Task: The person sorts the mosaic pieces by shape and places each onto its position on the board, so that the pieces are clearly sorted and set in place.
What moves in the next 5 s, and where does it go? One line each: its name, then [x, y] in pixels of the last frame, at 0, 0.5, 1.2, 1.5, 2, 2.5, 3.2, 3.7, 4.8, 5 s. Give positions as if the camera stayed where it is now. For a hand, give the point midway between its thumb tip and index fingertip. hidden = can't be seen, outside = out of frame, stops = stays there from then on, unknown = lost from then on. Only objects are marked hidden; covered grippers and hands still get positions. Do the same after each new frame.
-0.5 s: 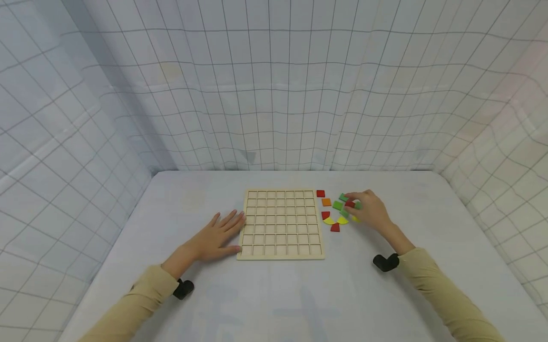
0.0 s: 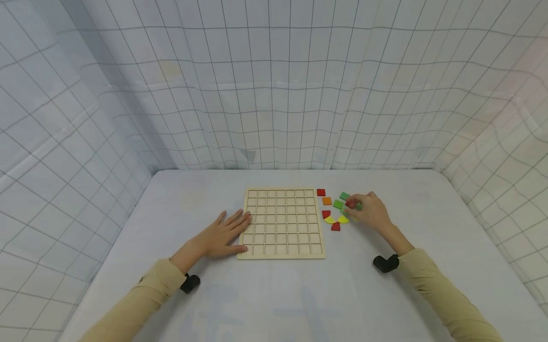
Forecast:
light green square tile: [345, 212] [345, 212] [345, 210] [345, 211] [344, 208] [339, 202] [319, 198] [308, 198] [286, 194] [282, 194]
right hand: [337, 207] [339, 211] [339, 213] [339, 213] [339, 210] [331, 204] [311, 201] [300, 200] [278, 195] [275, 194]

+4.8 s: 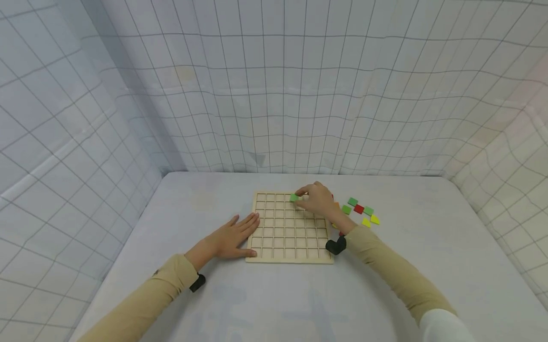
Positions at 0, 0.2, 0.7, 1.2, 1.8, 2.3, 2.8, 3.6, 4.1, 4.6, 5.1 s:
light green square tile: [295, 198] [291, 197] [281, 195] [275, 193] [270, 192] [266, 193] [263, 195] stops
right hand: [286, 199] [283, 198] [273, 196] [266, 194] [263, 193] [259, 193] stops

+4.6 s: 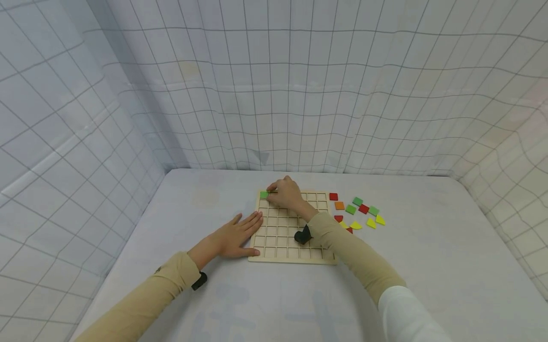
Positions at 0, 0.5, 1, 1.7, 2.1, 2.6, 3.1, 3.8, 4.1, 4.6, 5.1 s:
right hand: [259, 194] [260, 192] [271, 187] [294, 186] [308, 187] [324, 196] [337, 202] [356, 205] [364, 207] stops

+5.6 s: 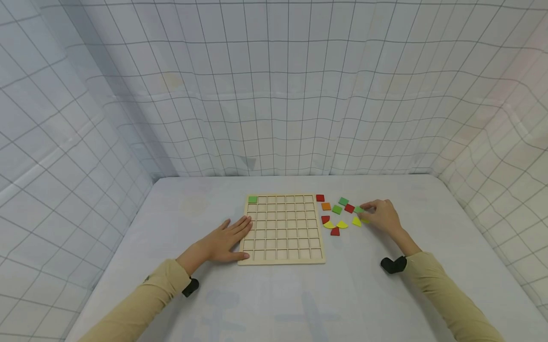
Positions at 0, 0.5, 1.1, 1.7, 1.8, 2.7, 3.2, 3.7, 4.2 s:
light green square tile: [360, 210] [360, 207] [349, 204] [329, 203] [326, 202] [297, 205] [284, 201] [275, 195] [270, 195]
right hand: [352, 211] [352, 209] [340, 204] [320, 205] [318, 205] [289, 205] [276, 201] [267, 197] [261, 197]

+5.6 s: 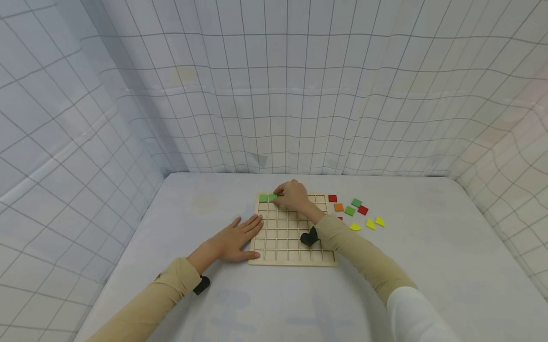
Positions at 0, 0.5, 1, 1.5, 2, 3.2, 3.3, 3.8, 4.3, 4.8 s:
right hand: [265, 197] [265, 198] [265, 197] [270, 196] [278, 195] [315, 191] [318, 191] [330, 197] [340, 204] [343, 208]

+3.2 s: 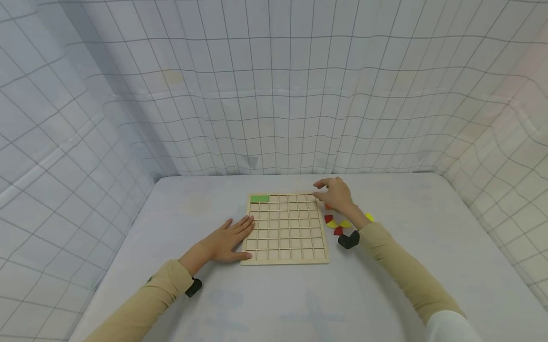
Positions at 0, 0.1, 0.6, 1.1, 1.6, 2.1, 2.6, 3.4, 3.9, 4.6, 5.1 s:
bright green square tile: [340, 209] [340, 209] [340, 209] [340, 209] [340, 209] [340, 209] [341, 209] [341, 209] [340, 206] [328, 203] [318, 201]
right hand: [305, 190] [308, 190] [320, 195] [330, 202] [333, 206] [334, 208] [334, 209] [334, 210] [333, 207] [321, 204] [311, 203]

